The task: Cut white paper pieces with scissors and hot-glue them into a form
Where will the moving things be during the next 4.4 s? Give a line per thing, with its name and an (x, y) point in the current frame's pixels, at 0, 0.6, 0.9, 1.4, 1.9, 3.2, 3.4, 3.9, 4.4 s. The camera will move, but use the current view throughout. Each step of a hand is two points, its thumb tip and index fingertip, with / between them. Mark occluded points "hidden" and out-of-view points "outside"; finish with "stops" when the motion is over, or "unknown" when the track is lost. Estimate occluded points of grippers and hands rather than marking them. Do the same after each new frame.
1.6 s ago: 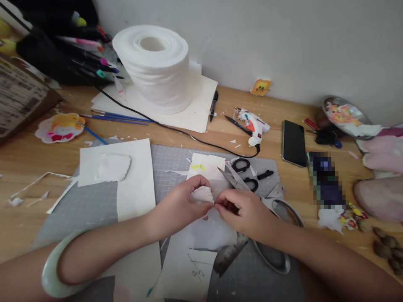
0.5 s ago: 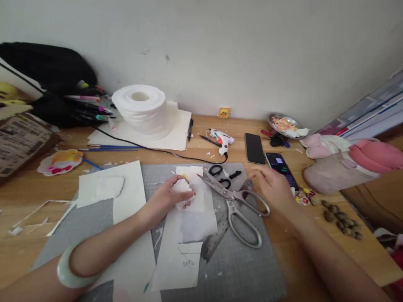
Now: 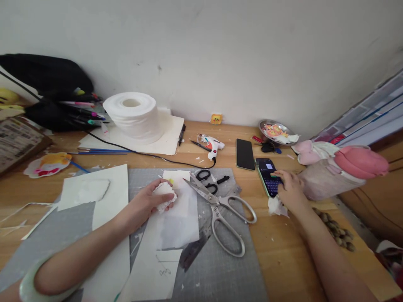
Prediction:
crumpled white tissue scrap: (277, 206) (277, 206) (277, 206) (279, 209) (289, 220) stops
right hand: (280, 185)/(271, 175) (287, 185)/(278, 180) (289, 187)/(278, 177) (288, 195)/(280, 203) (295, 192)/(285, 196) (284, 177)/(271, 165) (284, 175)/(271, 163) (289, 178)/(277, 169) (283, 174)/(273, 177)

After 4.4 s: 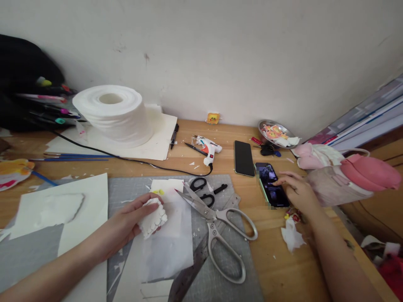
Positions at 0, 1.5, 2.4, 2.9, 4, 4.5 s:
left hand: (165, 200)/(165, 200) (165, 203)/(166, 200) (163, 203)/(164, 201) (164, 201)/(166, 200) (163, 204)/(162, 199) (161, 208)/(160, 197)
right hand: (286, 183)/(275, 185) (286, 183)/(277, 183) (284, 175)/(278, 176) (284, 175)/(279, 176) stops

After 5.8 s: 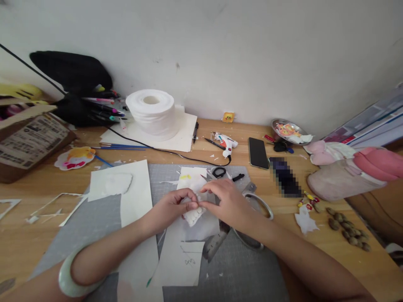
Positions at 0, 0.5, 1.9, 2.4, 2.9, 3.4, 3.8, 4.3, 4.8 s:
white scalloped paper craft piece: (193, 212) (195, 218) (190, 203) (190, 200) (187, 196) (181, 184) (179, 181) stops
white hot glue gun: (225, 142) (225, 142) (225, 142) (225, 142) (227, 142) (237, 132) (229, 160) (224, 169) (223, 170)
left hand: (199, 203)/(194, 207) (197, 204)/(194, 214) (188, 186)/(186, 198) (195, 196)/(188, 187) (194, 188)/(189, 188) (184, 178)/(183, 180) (180, 172)/(182, 180) stops
right hand: (201, 204)/(200, 195) (199, 207)/(198, 200) (273, 171)/(286, 166) (271, 167)/(292, 160) (230, 151)/(236, 162) (229, 149)/(227, 149) (217, 167)/(223, 164) stops

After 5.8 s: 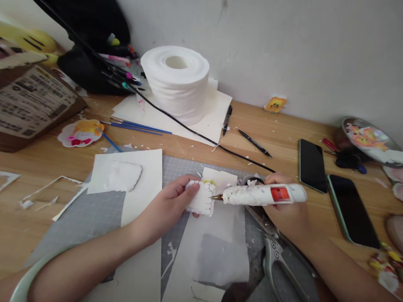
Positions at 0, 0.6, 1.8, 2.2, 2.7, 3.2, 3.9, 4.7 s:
white scalloped paper craft piece: (201, 198) (201, 196) (205, 204) (209, 228) stops
white hot glue gun: (263, 195) (260, 205) (264, 144) (266, 139) stops
left hand: (204, 183)/(206, 194) (203, 182)/(206, 193) (212, 193)/(209, 197) (219, 214)/(210, 214) (219, 213)/(211, 211) (217, 215)/(212, 213) stops
right hand: (259, 189)/(264, 188) (256, 196)/(261, 199) (274, 160)/(275, 149) (231, 220)/(224, 220) (228, 224)/(224, 224) (227, 223)/(225, 226) (227, 220)/(223, 226) (226, 223)/(221, 226)

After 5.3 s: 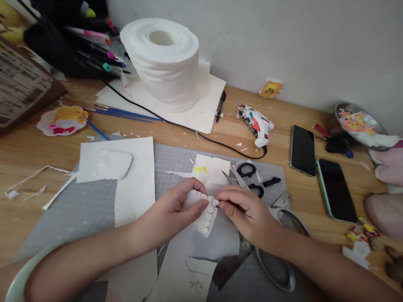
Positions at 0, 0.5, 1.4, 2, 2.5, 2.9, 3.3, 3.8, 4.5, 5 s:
right hand: (220, 202)/(211, 208) (234, 188)/(223, 190) (231, 209)/(218, 207) (219, 207)/(216, 205) (219, 207)/(219, 209) (220, 209)/(217, 208) (218, 210)/(217, 210) (221, 205)/(215, 209) (216, 213)/(218, 217) (218, 213)/(219, 218)

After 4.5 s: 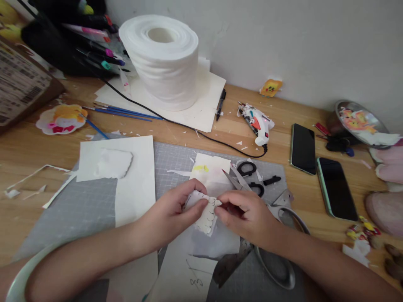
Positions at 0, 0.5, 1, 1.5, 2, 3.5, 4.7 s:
left hand: (207, 199)/(206, 202) (206, 198)/(205, 199) (206, 201)/(205, 203) (205, 198)/(204, 199) (206, 201)/(205, 201) (207, 209)/(207, 199) (206, 208)/(206, 199)
right hand: (216, 211)/(218, 216) (218, 212)/(219, 216) (214, 212)/(222, 218) (218, 213)/(220, 218) (215, 214)/(225, 220) (213, 214)/(222, 220) (215, 213)/(218, 218)

